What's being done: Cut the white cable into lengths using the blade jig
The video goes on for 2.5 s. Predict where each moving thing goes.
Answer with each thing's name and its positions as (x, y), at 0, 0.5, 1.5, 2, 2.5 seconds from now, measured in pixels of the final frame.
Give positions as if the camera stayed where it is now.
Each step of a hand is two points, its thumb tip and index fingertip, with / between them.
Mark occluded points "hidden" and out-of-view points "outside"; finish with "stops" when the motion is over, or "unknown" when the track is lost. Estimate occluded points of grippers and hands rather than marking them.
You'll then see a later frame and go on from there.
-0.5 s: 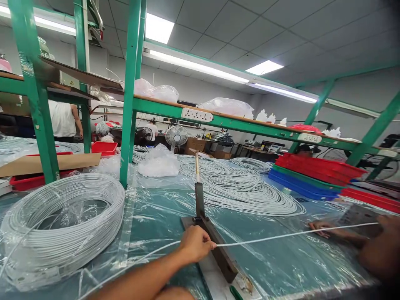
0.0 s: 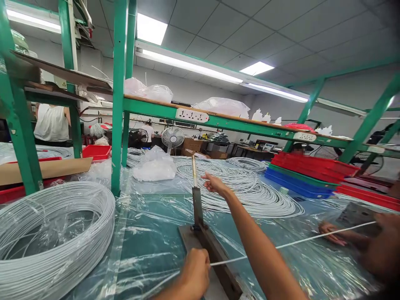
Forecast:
white cable: (211, 264) (214, 256) (178, 266) (173, 268) (147, 275)
cutter blade lever with handle: (196, 187) (202, 186) (247, 260) (244, 287) (238, 226)
left hand: (201, 266)/(209, 268) (212, 254)/(203, 258) (210, 253)/(206, 258) (208, 252)/(203, 259) (183, 252)/(181, 266)
right hand: (205, 171)/(199, 177) (208, 166)/(198, 175) outside outside (310, 214)/(260, 220)

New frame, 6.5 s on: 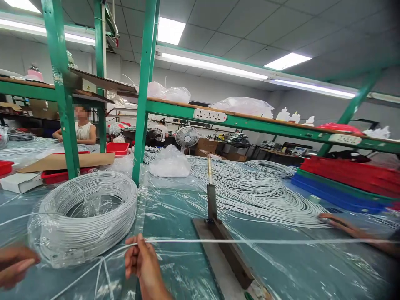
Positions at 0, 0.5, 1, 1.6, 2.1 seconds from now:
white cable: (153, 241) (173, 249) (190, 249) (232, 248) (229, 244)
cutter blade lever with handle: (211, 184) (211, 184) (211, 184) (212, 183) (251, 216)
right hand: (143, 230)/(125, 242) (129, 239)/(121, 260) (211, 192)/(206, 192) (213, 162)/(208, 170) (276, 205)/(267, 214)

